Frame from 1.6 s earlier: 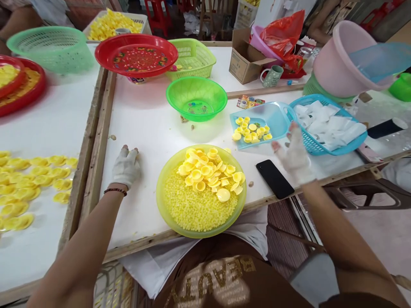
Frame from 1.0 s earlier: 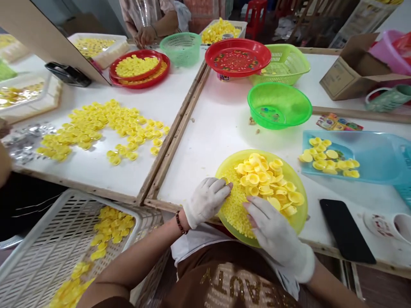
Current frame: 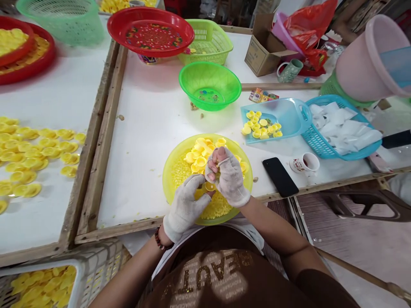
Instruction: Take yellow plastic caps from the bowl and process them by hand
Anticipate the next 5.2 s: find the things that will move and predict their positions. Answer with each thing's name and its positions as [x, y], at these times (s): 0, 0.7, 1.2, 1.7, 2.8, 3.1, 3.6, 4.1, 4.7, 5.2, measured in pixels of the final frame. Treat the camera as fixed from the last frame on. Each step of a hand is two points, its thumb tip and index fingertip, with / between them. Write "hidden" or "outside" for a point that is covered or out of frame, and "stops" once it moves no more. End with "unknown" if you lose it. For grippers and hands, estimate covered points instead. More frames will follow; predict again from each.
yellow plastic cap: [207, 185] [203, 184] [198, 183] hidden [30, 221] stops
yellow plastic cap: hidden hidden hidden hidden [185, 192] [205, 188] [195, 185] [68, 182] [40, 203] [40, 203]
left hand: [210, 191]/[209, 184] [204, 189]/[201, 183] [194, 187]/[191, 178] unknown
right hand: [221, 146]/[218, 162] [206, 175]/[208, 180] [211, 166]/[209, 173] [208, 173]/[203, 172] [199, 182]/[206, 188] [214, 153]/[214, 166] [210, 174]/[214, 180] [209, 186]/[207, 182] [194, 195]/[195, 192] [193, 168]/[201, 184]

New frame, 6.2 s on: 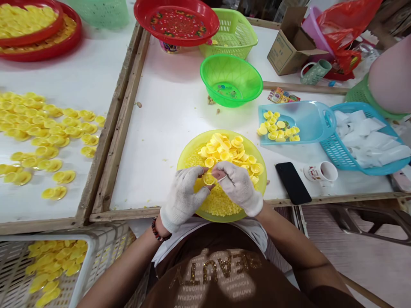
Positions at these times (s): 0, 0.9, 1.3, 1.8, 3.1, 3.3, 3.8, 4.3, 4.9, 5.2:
yellow plastic cap: [209, 178] [138, 164] outside hidden [24, 197] stops
yellow plastic cap: hidden hidden [195, 180] [192, 178] [213, 180] [214, 178] [204, 177] [139, 190] [63, 204] [63, 204]
left hand: [208, 183]/[207, 173] [143, 168]/[135, 157] [1, 185]/outside [64, 179]/[50, 177] [214, 184]/[211, 175] [214, 184]/[211, 175] [200, 181]/[199, 171] unknown
right hand: [213, 173]/[214, 178] [216, 173]/[210, 170] [204, 185]/[198, 186] [206, 199]/[214, 200] [235, 142]/[228, 156] [226, 150]/[226, 162] [211, 182]/[212, 181] [217, 165]/[216, 162] [207, 164]/[209, 170] [200, 198]/[205, 189]

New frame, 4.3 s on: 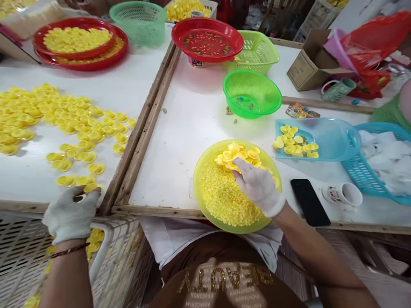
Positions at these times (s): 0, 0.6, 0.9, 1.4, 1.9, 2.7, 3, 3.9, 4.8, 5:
yellow plastic cap: [158, 188] [93, 192] stops
yellow plastic cap: hidden [211, 177] [208, 184] [224, 190] [219, 186] [50, 201] [63, 194] [70, 194] stops
yellow plastic cap: hidden hidden hidden hidden hidden hidden [219, 186] [228, 192] [141, 176] [83, 184]
right hand: [233, 173]/[232, 170] [225, 171]/[226, 177] [214, 204]/[218, 196] [246, 159]/[238, 175] [236, 175]/[240, 186] [245, 167]/[248, 174] [226, 186]/[228, 189] [251, 159]/[244, 175] [229, 190]/[227, 186] [229, 180]/[226, 178]

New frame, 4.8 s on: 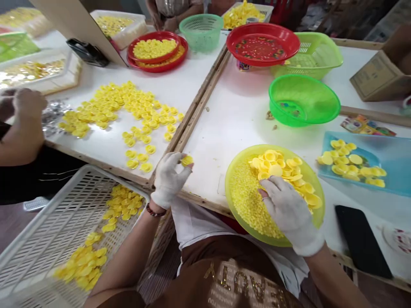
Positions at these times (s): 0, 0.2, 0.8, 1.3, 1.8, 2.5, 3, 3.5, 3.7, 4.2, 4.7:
yellow plastic cap: [186, 160] [145, 157] [155, 158] stops
yellow plastic cap: hidden hidden [235, 186] [238, 187] [253, 194] [250, 191] [204, 167] [161, 145] stops
left hand: [190, 164]/[186, 158] [154, 157]/[148, 156] [222, 179]/[220, 167] [250, 193]/[249, 184] [266, 201]/[265, 195] [261, 198]/[261, 187] unknown
right hand: [263, 193]/[260, 188] [264, 183]/[260, 180] [253, 192]/[247, 191] [256, 193]/[264, 205] [307, 164]/[290, 181] [302, 170]/[292, 184] [251, 202]/[252, 193] [246, 198]/[252, 202] [243, 204]/[250, 203] [281, 164]/[277, 176] [272, 154]/[268, 165]

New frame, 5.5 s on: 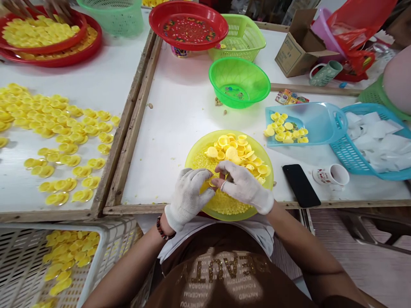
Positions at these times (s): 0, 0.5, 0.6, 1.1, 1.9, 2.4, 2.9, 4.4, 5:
yellow plastic cap: [213, 181] [116, 162] [71, 159] [75, 157] [81, 155] stops
left hand: [213, 184]/[211, 179] [121, 164]/[116, 159] [82, 159]/[74, 153] [110, 153]/[112, 152] [171, 162]/[174, 164] [176, 154]/[183, 150] [156, 143]/[160, 144] [132, 200]/[135, 204] [213, 175]/[214, 165]
right hand: [217, 179]/[217, 174] [220, 182]/[215, 176] [219, 184]/[214, 178] [216, 191]/[209, 188] [215, 189]/[208, 188] [218, 190]/[211, 188] [217, 190]/[212, 187] [132, 216]/[130, 202] [230, 156]/[229, 154]

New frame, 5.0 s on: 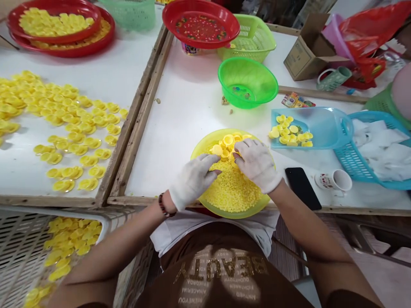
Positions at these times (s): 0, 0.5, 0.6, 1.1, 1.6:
yellow plastic cap: hidden [232, 153] [233, 155] [207, 169] [225, 175]
left hand: [218, 171]/[220, 161] [228, 159]/[232, 150] [230, 162]/[233, 154] [208, 173]/[210, 165] [224, 179]/[227, 161]
right hand: [236, 153]/[235, 151] [239, 155]/[238, 153] [235, 163]/[236, 161] [213, 188]/[214, 182] [243, 141]/[240, 159]

